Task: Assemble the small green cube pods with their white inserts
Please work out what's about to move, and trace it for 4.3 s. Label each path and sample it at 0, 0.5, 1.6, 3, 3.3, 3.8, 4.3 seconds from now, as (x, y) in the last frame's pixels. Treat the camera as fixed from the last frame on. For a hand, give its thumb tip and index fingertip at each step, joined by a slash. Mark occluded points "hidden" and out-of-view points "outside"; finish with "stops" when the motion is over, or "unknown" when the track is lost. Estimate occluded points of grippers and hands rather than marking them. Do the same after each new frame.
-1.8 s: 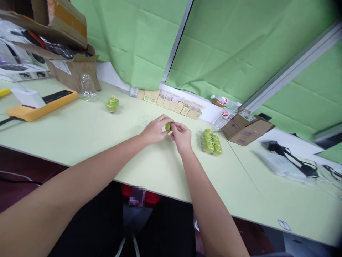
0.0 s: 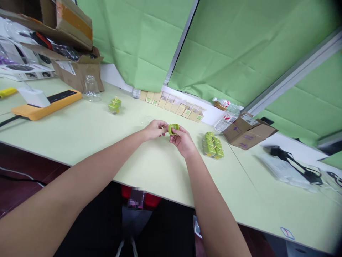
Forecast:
green cube pod lid: (174, 129) (175, 127) (172, 127) (167, 126) stops
white pod insert: hidden hidden (168, 134) (174, 130) stops
left hand: (171, 131)/(170, 130) (173, 125)/(170, 131) (173, 121)/(175, 128) (166, 120)/(168, 126) stops

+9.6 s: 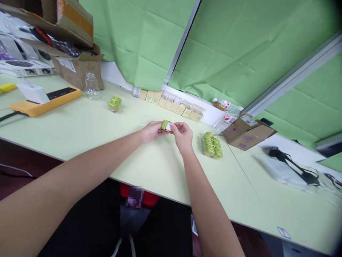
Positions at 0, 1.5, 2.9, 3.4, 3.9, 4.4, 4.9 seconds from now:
green cube pod lid: (166, 125) (166, 125) (172, 132) (182, 137) (167, 131) (172, 131) (174, 126)
white pod insert: (168, 127) (169, 127) (174, 136) (185, 141) (180, 137) (175, 133) (171, 129)
left hand: (167, 122)/(170, 124) (167, 124)/(170, 126) (172, 126)/(172, 134) (182, 130)/(183, 137) (171, 125)/(170, 131) (172, 125)/(173, 126) (173, 131)/(173, 125)
right hand: (172, 124)/(174, 126) (174, 126)/(173, 128) (181, 120)/(170, 124) (202, 126)/(191, 123) (168, 127)/(171, 127) (172, 127)/(174, 126) (178, 124)/(179, 126)

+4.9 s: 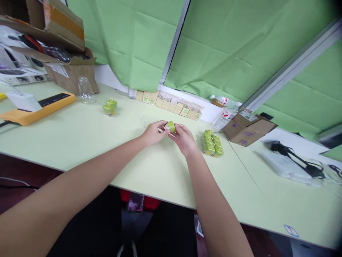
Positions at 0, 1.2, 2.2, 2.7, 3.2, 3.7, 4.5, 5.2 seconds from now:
green cube pod lid: (171, 126) (179, 128) (168, 131) (167, 132) stops
white pod insert: (168, 129) (176, 129) hidden hidden hidden hidden hidden hidden
left hand: (170, 131)/(171, 125) (161, 123)/(161, 116) (163, 142)/(165, 133) (165, 142)/(166, 134) (166, 141)/(166, 135) (168, 137)/(168, 135) (167, 142)/(169, 134) (168, 140)/(170, 131)
right hand: (175, 124)/(176, 126) (184, 124)/(183, 127) (173, 127)/(171, 126) (171, 128)/(168, 128) (168, 132)/(165, 132) stops

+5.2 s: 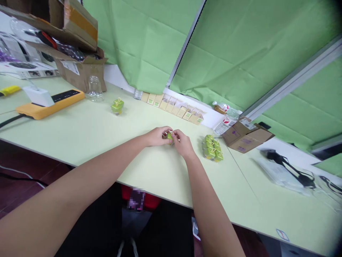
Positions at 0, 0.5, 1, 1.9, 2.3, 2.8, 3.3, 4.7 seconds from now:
green cube pod lid: (169, 136) (196, 154) (219, 160) stops
clear pod cup: (169, 141) (194, 159) (218, 165) stops
green cube pod lid: (116, 107) (116, 107) (116, 107) (130, 110) (162, 133) (164, 137) (175, 135) (169, 134)
clear pod cup: hidden hidden hidden hidden (162, 137) (164, 142) (156, 128) (152, 126)
green cube pod with clear cup: (120, 103) (120, 103) (120, 103) (134, 109) (141, 112) stops
left hand: (172, 142)/(174, 134) (172, 133)/(170, 130) (170, 132)/(169, 131) (134, 114)/(131, 106) (165, 136)/(168, 123) (167, 148)/(173, 127) (160, 132)/(162, 121) (171, 140)/(178, 134)
right hand: (173, 135)/(171, 136) (201, 152)/(198, 154) (224, 160)/(222, 156) (177, 132)/(175, 134) (170, 134)/(168, 134) (165, 134)/(165, 135) (177, 130)/(178, 131) (169, 135)/(167, 137)

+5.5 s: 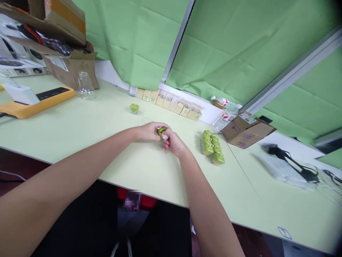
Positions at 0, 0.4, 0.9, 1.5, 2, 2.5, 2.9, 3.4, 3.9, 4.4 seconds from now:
green cube pod lid: (162, 131) (156, 128) (155, 129) (158, 127) (159, 127) hidden hidden hidden (159, 128) (158, 129)
white pod insert: (165, 136) (166, 134) (172, 133) (168, 133) (162, 133) (164, 133) (166, 133) (168, 133) (165, 129) (164, 130)
left hand: (162, 140)/(172, 131) (159, 134)/(162, 129) (155, 130)/(159, 130) (157, 126)/(161, 127) (160, 120)/(160, 125) (167, 123)/(170, 127) (167, 123)/(168, 128) (159, 118)/(160, 123) (163, 130)/(166, 127) (162, 129)/(165, 129)
right hand: (163, 133)/(164, 136) (168, 130)/(164, 132) (167, 131)/(166, 127) (167, 132)/(167, 128) (158, 131)/(155, 128) (164, 127)/(162, 131) (162, 128)/(161, 128) (173, 125)/(175, 126) (166, 126)/(166, 125) (165, 128)/(165, 127)

